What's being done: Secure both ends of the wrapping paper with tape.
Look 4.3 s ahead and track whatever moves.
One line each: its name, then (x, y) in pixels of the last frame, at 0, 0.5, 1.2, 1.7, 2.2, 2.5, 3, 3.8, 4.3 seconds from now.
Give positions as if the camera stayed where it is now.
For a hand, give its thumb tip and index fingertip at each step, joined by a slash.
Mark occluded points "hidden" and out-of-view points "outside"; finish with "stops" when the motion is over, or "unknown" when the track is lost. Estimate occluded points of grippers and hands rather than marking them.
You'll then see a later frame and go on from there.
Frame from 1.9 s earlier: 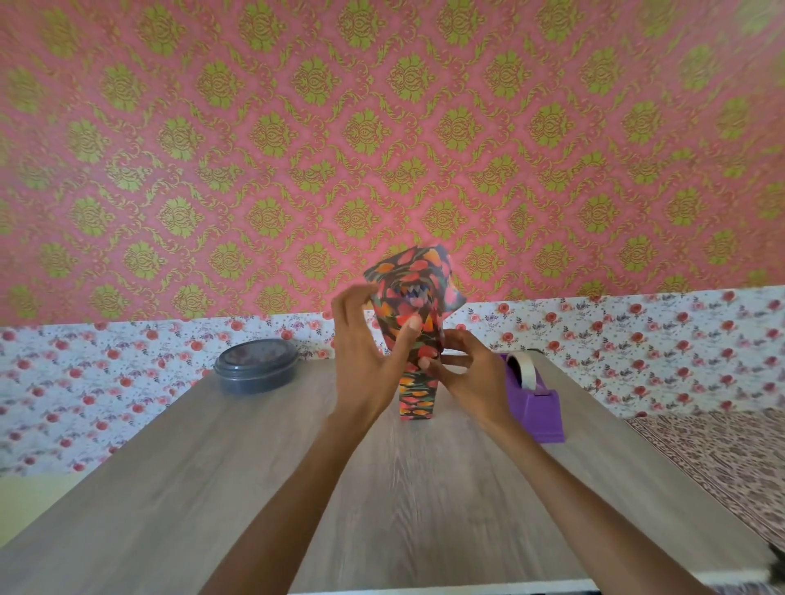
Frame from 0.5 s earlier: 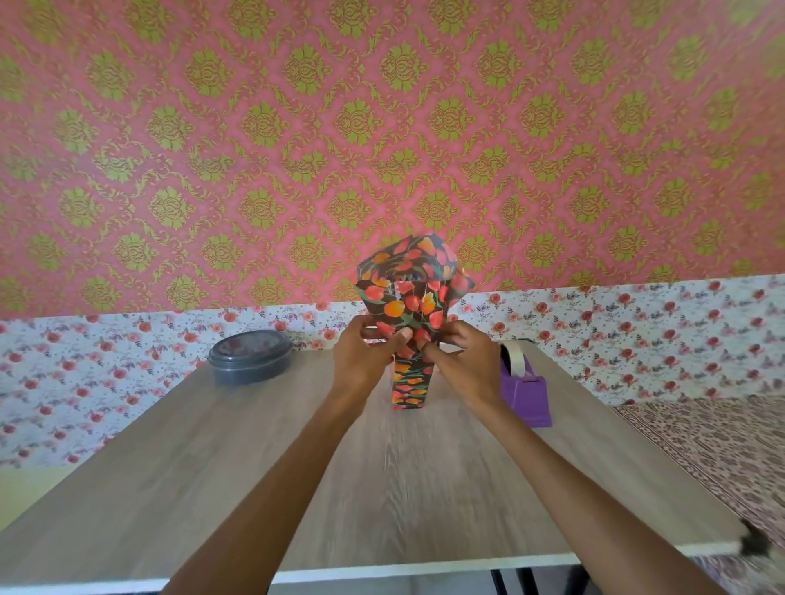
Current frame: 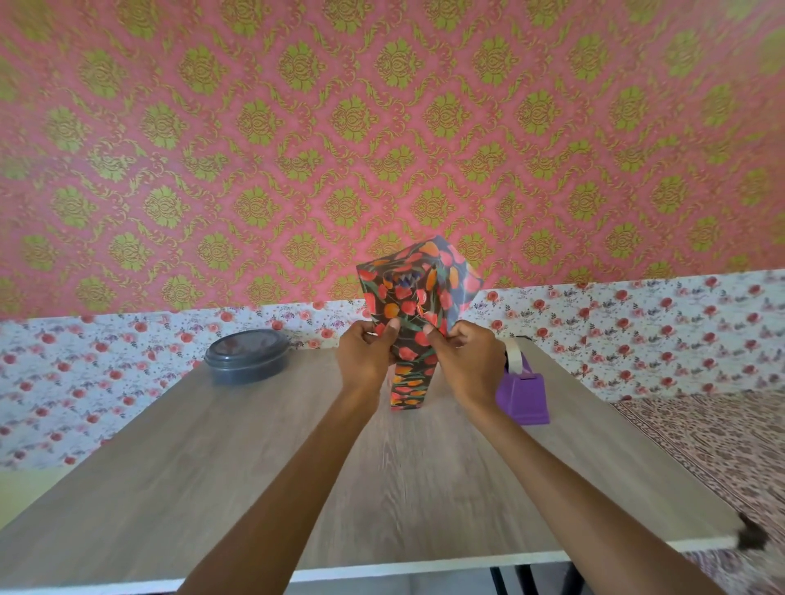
box wrapped in tulip-patterned paper: (415, 319) (410, 319) (418, 333) (414, 332) (417, 336) (417, 339) (429, 336) stops
left hand: (397, 318)/(386, 333) (380, 287)/(353, 274) (420, 278)/(438, 263) (397, 325)/(388, 328) (394, 327)/(385, 323) (387, 327)/(389, 341) (406, 321)/(407, 331) stops
right hand: (428, 325)/(449, 353) (415, 331)/(432, 346) (414, 347)/(438, 365) (431, 334)/(442, 361) (435, 326)/(447, 346) (437, 327)/(448, 346) (453, 317)/(462, 342) (541, 360)/(549, 384) (521, 382)/(521, 380)

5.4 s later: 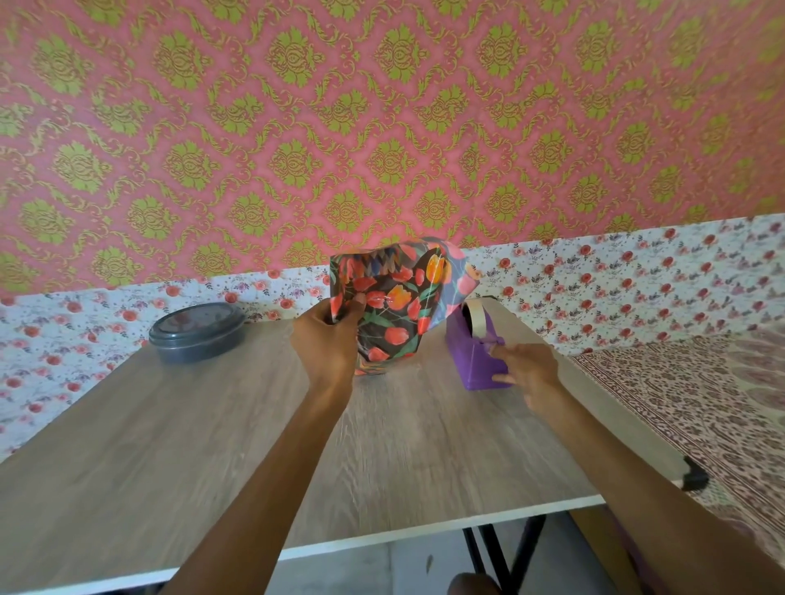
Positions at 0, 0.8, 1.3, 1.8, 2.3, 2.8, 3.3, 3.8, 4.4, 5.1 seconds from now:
box wrapped in tulip-patterned paper: (392, 303) (392, 300) (369, 302) (371, 304) (374, 301) (366, 302) (358, 303) (352, 308) stops
left hand: (360, 295)/(357, 306) (360, 293)/(361, 304) (354, 297)/(348, 324) (350, 298)/(353, 316) (350, 303)/(357, 312) (343, 298)/(348, 310) (325, 281)/(323, 291) (287, 264)/(289, 251) (278, 296)/(308, 289) (284, 298)/(308, 297)
right hand: (487, 351)/(496, 355) (421, 328)/(484, 256) (371, 272)/(444, 231) (380, 260)/(429, 245) (397, 266)/(450, 237) (371, 287)/(451, 233) (389, 277)/(400, 283) (404, 262)/(406, 249) (416, 281)/(401, 267) (418, 314)/(396, 303)

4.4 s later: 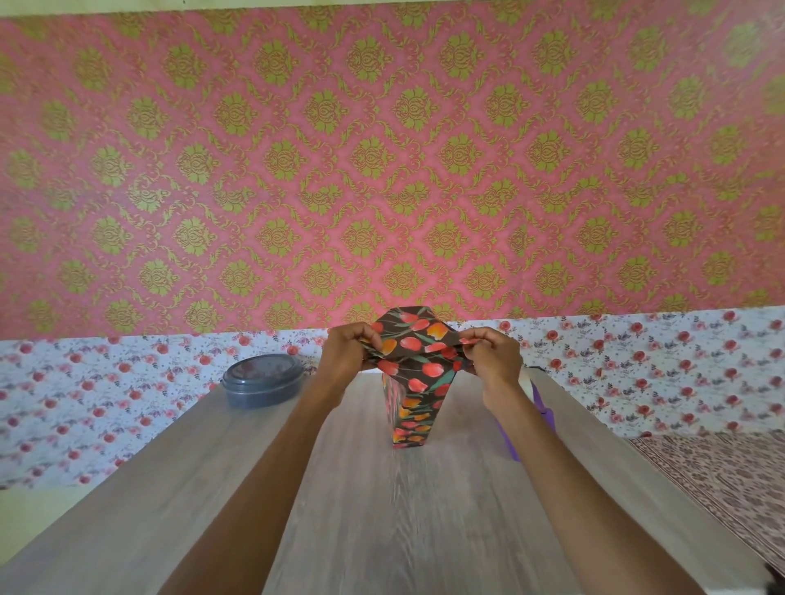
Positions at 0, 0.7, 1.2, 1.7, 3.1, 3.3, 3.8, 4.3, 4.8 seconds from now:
box wrapped in tulip-patterned paper: (415, 373) (413, 373) (412, 373) (406, 375) (428, 426) (435, 432) stops
left hand: (353, 356)/(380, 352) (357, 357)/(379, 358) (346, 364)/(372, 363) (380, 314)/(376, 344) (425, 428)/(403, 376) (444, 430)/(454, 409) (438, 413)/(445, 411) (436, 414)/(443, 414) (429, 411)/(439, 415)
right hand: (472, 350)/(460, 337) (476, 382)/(455, 369) (426, 326)/(438, 336) (420, 330)/(427, 333) (456, 459)/(460, 445) (454, 460)/(458, 431) (483, 494)/(486, 457) (484, 495)/(484, 483) (489, 470)/(498, 473)

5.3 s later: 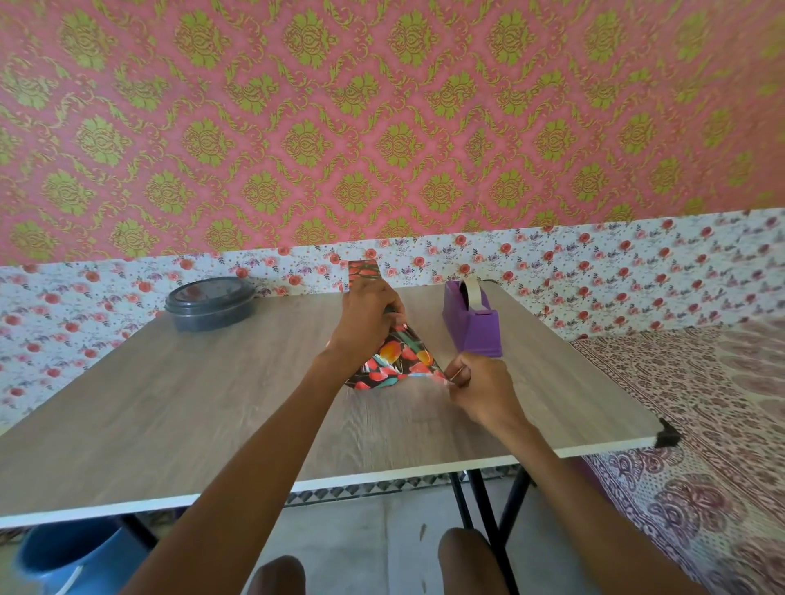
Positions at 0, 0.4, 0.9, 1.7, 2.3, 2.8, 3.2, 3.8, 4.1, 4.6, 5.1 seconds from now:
box wrapped in tulip-patterned paper: (392, 336) (395, 336) (393, 335) (364, 326) (365, 326) (366, 325) (367, 323) (366, 322) (379, 319) (410, 317) (415, 317)
left hand: (391, 322)/(398, 323) (393, 321)/(400, 323) (394, 317)/(405, 308) (355, 316)/(336, 315) (342, 341)/(347, 338) (343, 350)/(349, 350) (356, 354)/(352, 347) (362, 349)/(344, 328) (377, 348)/(366, 332) (394, 351)/(400, 292) (394, 348)/(411, 318)
right hand: (447, 385)/(446, 379) (428, 358)/(425, 356) (427, 380)/(430, 369) (376, 319)/(383, 311) (403, 333)/(391, 337) (397, 351)/(394, 350) (376, 357)/(392, 352) (386, 357)/(403, 334) (395, 355)/(412, 308) (424, 354)/(433, 307) (445, 320)/(453, 293)

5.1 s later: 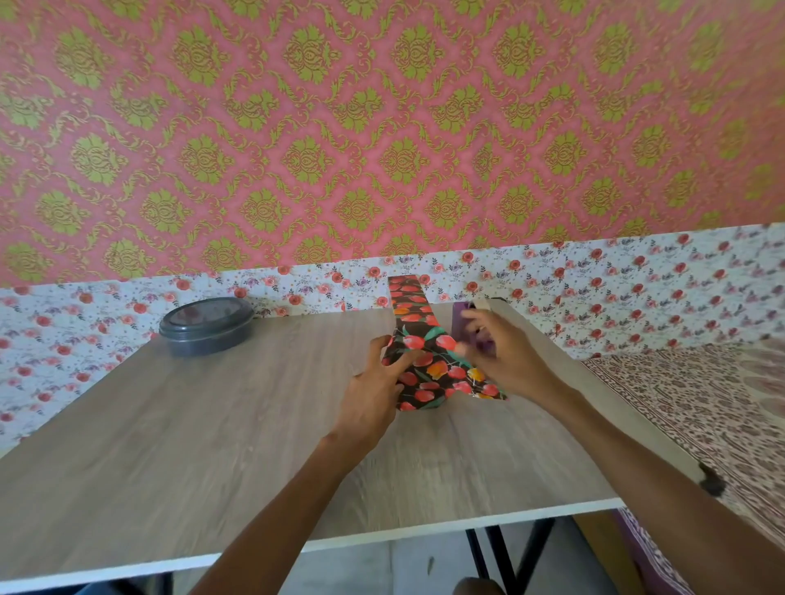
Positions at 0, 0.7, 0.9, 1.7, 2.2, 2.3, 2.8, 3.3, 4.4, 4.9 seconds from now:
box wrapped in tulip-patterned paper: (423, 347) (423, 343) (421, 343) (422, 342) (421, 341) (421, 344) (422, 343) (420, 343) (407, 347) (397, 375)
left hand: (401, 382)/(419, 349) (406, 383)/(420, 349) (406, 384)/(420, 349) (402, 382)/(416, 346) (402, 380)/(413, 342) (402, 382)/(408, 341) (414, 377)/(394, 332) (421, 376)/(392, 327) (398, 377)/(375, 327) (375, 355)/(383, 346)
right hand: (456, 351)/(464, 320) (486, 342)/(493, 337) (481, 337)/(488, 335) (490, 355)/(491, 358) (489, 342)/(481, 338) (463, 355)/(469, 321) (417, 379)/(489, 355) (416, 376)/(488, 351) (423, 387)/(437, 372) (411, 364)/(405, 343)

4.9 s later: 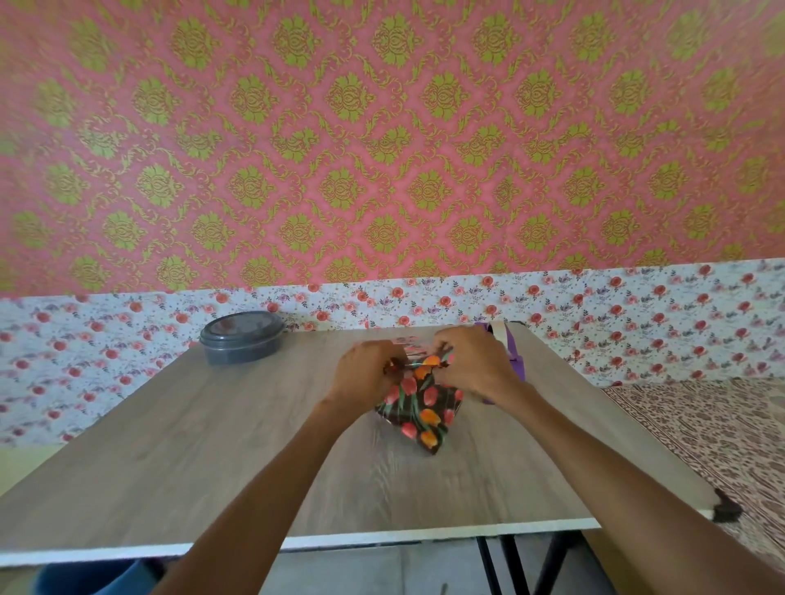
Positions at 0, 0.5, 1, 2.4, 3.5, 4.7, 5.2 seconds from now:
box wrapped in tulip-patterned paper: (418, 388) (393, 393) (388, 397) (391, 395) (393, 397) (384, 394) (384, 397)
left hand: (399, 368)/(406, 360) (373, 394)/(377, 388) (384, 383)/(367, 402) (383, 397)/(385, 381) (390, 373)/(393, 356) (384, 370)/(381, 369) (384, 375)/(386, 368)
right hand: (432, 378)/(427, 358) (405, 388)/(430, 394) (403, 401)/(412, 382) (404, 401)/(411, 387) (409, 379)/(415, 371) (418, 377)/(396, 376) (389, 384)/(388, 372)

